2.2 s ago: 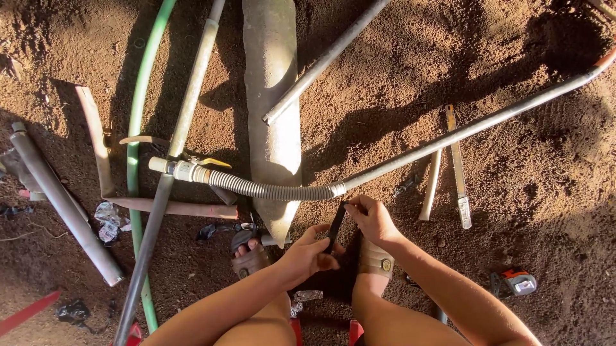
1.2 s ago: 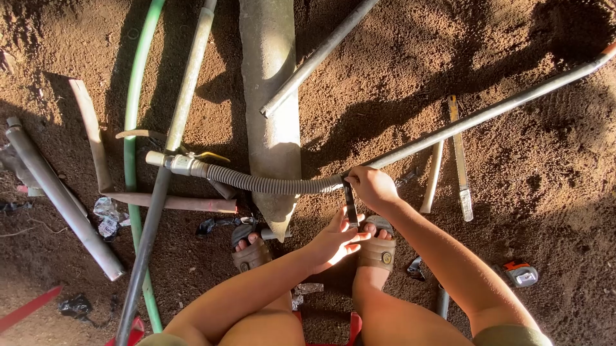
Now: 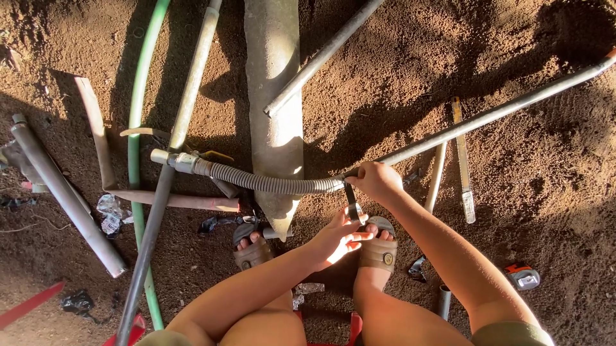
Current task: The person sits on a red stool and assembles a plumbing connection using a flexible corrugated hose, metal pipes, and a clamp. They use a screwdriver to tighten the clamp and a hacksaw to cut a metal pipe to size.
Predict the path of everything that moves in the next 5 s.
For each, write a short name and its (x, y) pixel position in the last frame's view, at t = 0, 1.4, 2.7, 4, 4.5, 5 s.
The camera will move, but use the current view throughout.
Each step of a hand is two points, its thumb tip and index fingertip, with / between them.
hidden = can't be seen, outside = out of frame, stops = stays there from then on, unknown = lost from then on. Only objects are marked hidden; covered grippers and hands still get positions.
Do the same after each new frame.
black electrical tape roll: (356, 215) (358, 217) (358, 223) (349, 204) (345, 194) (341, 182)
grey corrugated hose with valve: (248, 181) (248, 181) (248, 181) (251, 199) stops
left hand: (362, 222)/(353, 204) (363, 217)/(356, 208) (354, 224)/(356, 213) (353, 215)/(351, 202) (354, 208)/(346, 183) (322, 208)/(333, 163)
right hand: (354, 178)/(363, 182) (349, 180)/(363, 186) (362, 177)/(360, 181) (349, 198)/(348, 178) (352, 200)/(355, 186) (355, 188)/(357, 167)

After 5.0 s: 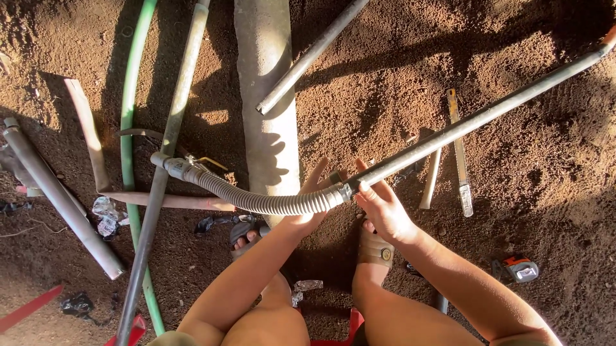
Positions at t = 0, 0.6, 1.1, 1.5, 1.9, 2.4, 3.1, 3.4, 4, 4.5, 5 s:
black electrical tape roll: (337, 179) (331, 180) (324, 169) (322, 170) (322, 184) (326, 185) hidden hidden (329, 204) (326, 202) (323, 199)
grey corrugated hose with valve: (246, 201) (244, 211) (234, 211) (233, 213) (238, 209) (240, 211) (239, 212) (242, 221) stops
long grey pipe with orange end: (483, 116) (476, 125) (468, 121) (468, 122) (468, 125) (471, 130) (468, 134) (464, 136) stops
left hand: (318, 205)/(328, 160) (293, 177)/(322, 143) (283, 171)/(314, 132) (284, 184)/(318, 142) (308, 171)/(316, 165) (319, 178)/(320, 164) (316, 246)/(310, 204) (328, 240)/(314, 209) (331, 246)/(311, 226) (330, 244)/(310, 229) (328, 236)/(312, 225)
right hand: (351, 184)/(353, 163) (349, 189)/(342, 188) (378, 186)/(379, 192) (334, 174)/(337, 173) (325, 180)/(333, 190) (323, 189)/(335, 194) (322, 187)/(336, 197) (327, 192)/(343, 208) (325, 199)/(333, 212) (322, 197)/(329, 211) (321, 199)/(330, 217)

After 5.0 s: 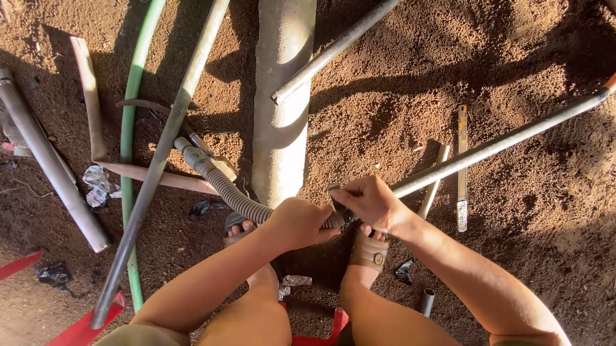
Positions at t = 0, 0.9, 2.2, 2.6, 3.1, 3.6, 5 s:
black electrical tape roll: (335, 193) (365, 240) hidden hidden (323, 201) (324, 209) (330, 212)
left hand: (334, 231)/(318, 218) (326, 224)/(322, 206) (335, 230)/(316, 223) (332, 225)/(313, 221) (330, 232)/(321, 224) (322, 226)/(325, 220) (333, 244)/(320, 215)
right hand: (334, 193)/(340, 212) (375, 258)/(376, 268) (338, 242)/(341, 240) (336, 212)/(341, 214) (338, 223)/(331, 202) (337, 227)/(332, 206) (350, 227)/(341, 216)

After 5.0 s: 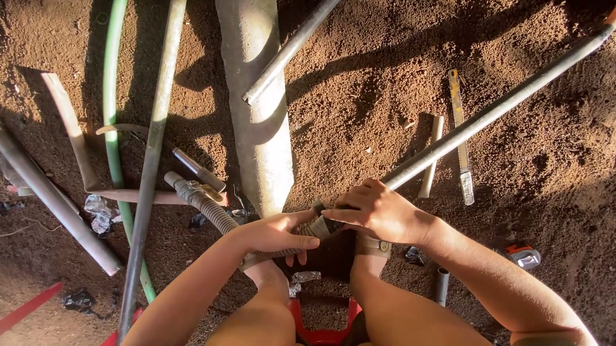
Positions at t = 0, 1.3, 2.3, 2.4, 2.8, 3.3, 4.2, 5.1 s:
black electrical tape roll: (319, 210) (322, 207) (322, 206) (317, 203) (301, 200) (313, 195) (315, 194) (323, 209)
grey corrugated hose with valve: (229, 226) (241, 227) (236, 231) (234, 227) (229, 229) (229, 229) (229, 198) (230, 196)
long grey pipe with orange end: (476, 123) (464, 134) (458, 143) (456, 141) (458, 136) (457, 138) (451, 100) (451, 106)
left hand: (323, 243)/(311, 212) (316, 211)/(319, 219) (330, 217)/(328, 228) (323, 210)/(322, 220) (300, 198)/(304, 203) (311, 189)/(311, 195) (321, 210)/(326, 213) (325, 233)/(326, 214)
right hand: (341, 222)/(330, 212) (341, 228)/(334, 216) (340, 237)/(330, 223) (340, 233)/(329, 219) (337, 226)/(326, 211) (335, 224)/(327, 211) (317, 177)/(307, 163) (321, 182)/(310, 162)

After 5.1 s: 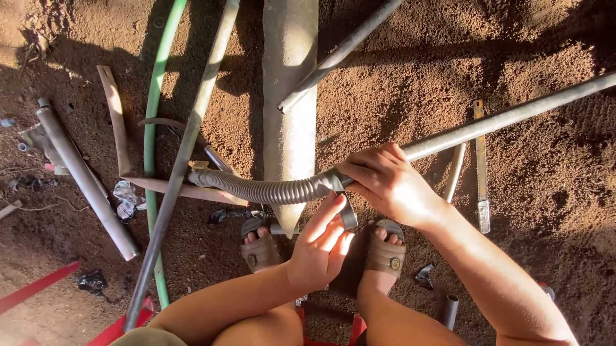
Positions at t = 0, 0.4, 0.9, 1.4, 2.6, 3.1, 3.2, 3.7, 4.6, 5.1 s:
black electrical tape roll: (347, 214) (347, 216) (346, 215) (353, 213) (356, 240) (358, 245) (362, 238) (343, 208) (333, 207) (332, 195)
grey corrugated hose with valve: (262, 192) (260, 195) (262, 195) (247, 192) (256, 220) (255, 220) (254, 223) (260, 232) (260, 234) (256, 224)
long grey pipe with orange end: (481, 126) (483, 125) (488, 123) (496, 123) (499, 140) (493, 138) (494, 145) (495, 146) (491, 151) (481, 146)
left hand: (347, 237)/(350, 219) (350, 239)/(352, 223) (341, 238)/(340, 224) (321, 200)/(324, 160) (349, 212)/(342, 223) (342, 214)/(335, 231) (344, 222)/(335, 239) (335, 213)/(331, 255) (342, 221)/(343, 216) (341, 205)/(345, 205)
right hand: (347, 188)/(339, 168) (353, 189)/(332, 172) (349, 191)/(340, 170) (354, 187)/(347, 170) (361, 258)/(360, 256) (360, 256)/(354, 249) (360, 246)/(358, 240) (349, 221)/(345, 214) (381, 233)/(366, 199) (367, 204)/(360, 199)

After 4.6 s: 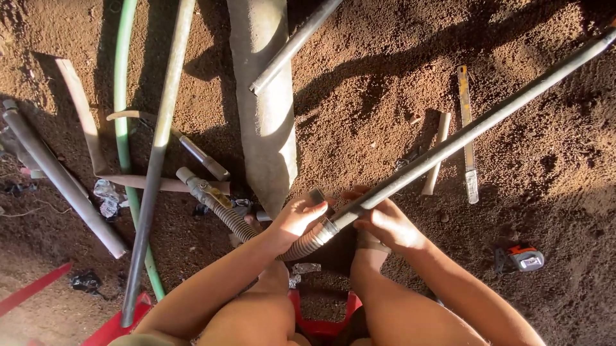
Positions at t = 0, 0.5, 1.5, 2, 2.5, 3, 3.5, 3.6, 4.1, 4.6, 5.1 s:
black electrical tape roll: (317, 198) (310, 188) (346, 215) (346, 201) (350, 205) (350, 205) (350, 205) (350, 205) (355, 213) (351, 218) (350, 223)
grey corrugated hose with valve: (244, 231) (240, 221) (245, 210) (244, 206) (242, 203) (243, 202) (243, 201) (243, 199) (240, 202) (236, 204) (243, 211)
long grey pipe with orange end: (474, 130) (464, 125) (469, 108) (470, 109) (466, 109) (470, 110) (473, 113) (472, 112) (467, 121) (465, 119) (470, 122)
left hand: (328, 212)/(330, 206) (323, 196)/(328, 196) (349, 250)/(352, 227) (351, 246)/(343, 216) (321, 234)/(321, 215) (311, 222)/(321, 171) (306, 230)/(326, 183) (309, 231)/(325, 180) (312, 234)/(325, 187) (319, 244)/(328, 197) (320, 229)/(311, 215)
right hand: (366, 222)/(351, 188) (352, 192)/(345, 187) (358, 174)/(352, 170) (359, 168)/(352, 163) (362, 167)/(355, 162) (364, 172)/(355, 165) (363, 174)/(353, 170) (361, 176)/(351, 173) (330, 234)/(341, 218) (334, 239)/(345, 228) (332, 234)/(331, 237)

